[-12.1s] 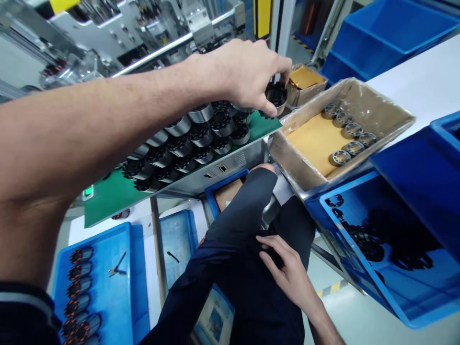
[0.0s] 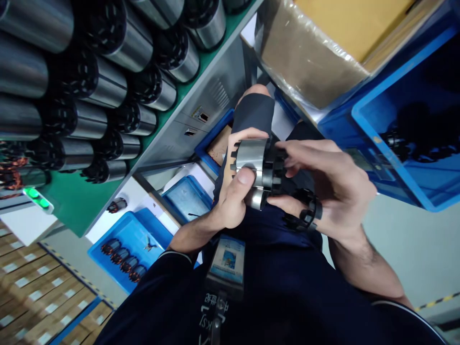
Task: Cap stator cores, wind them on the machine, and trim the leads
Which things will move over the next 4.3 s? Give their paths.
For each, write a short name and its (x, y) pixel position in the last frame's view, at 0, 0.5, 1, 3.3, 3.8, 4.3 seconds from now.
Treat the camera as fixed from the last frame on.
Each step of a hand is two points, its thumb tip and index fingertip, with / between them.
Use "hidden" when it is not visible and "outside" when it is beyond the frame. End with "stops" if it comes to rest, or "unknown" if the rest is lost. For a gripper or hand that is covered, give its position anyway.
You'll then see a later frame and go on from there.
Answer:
steel stator core: hidden hidden (261, 168) (254, 125) (254, 132) (247, 131)
steel stator core: hidden hidden (258, 202) (274, 167) (264, 177) (258, 182)
black plastic end cap: (273, 166) (277, 164) (280, 171) (264, 118) (266, 127) (259, 128)
black plastic end cap: (302, 210) (300, 202) (305, 209) hidden hidden (290, 185)
right hand: (268, 194)/(289, 144) (273, 190)/(294, 145) (275, 199)/(289, 159) unknown

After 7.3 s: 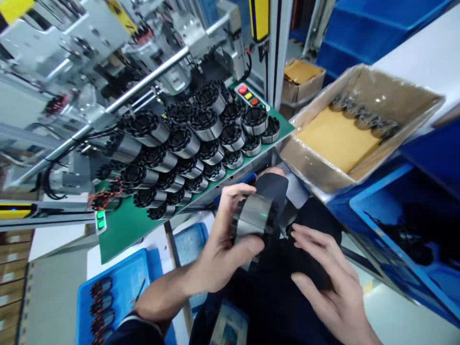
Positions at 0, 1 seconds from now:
steel stator core: (254, 218) (232, 102)
steel stator core: (248, 259) (198, 234)
black plastic end cap: (272, 223) (229, 95)
left hand: (262, 237)/(256, 193) (204, 261)/(206, 211)
right hand: (292, 269)/(292, 238) (221, 120)/(229, 85)

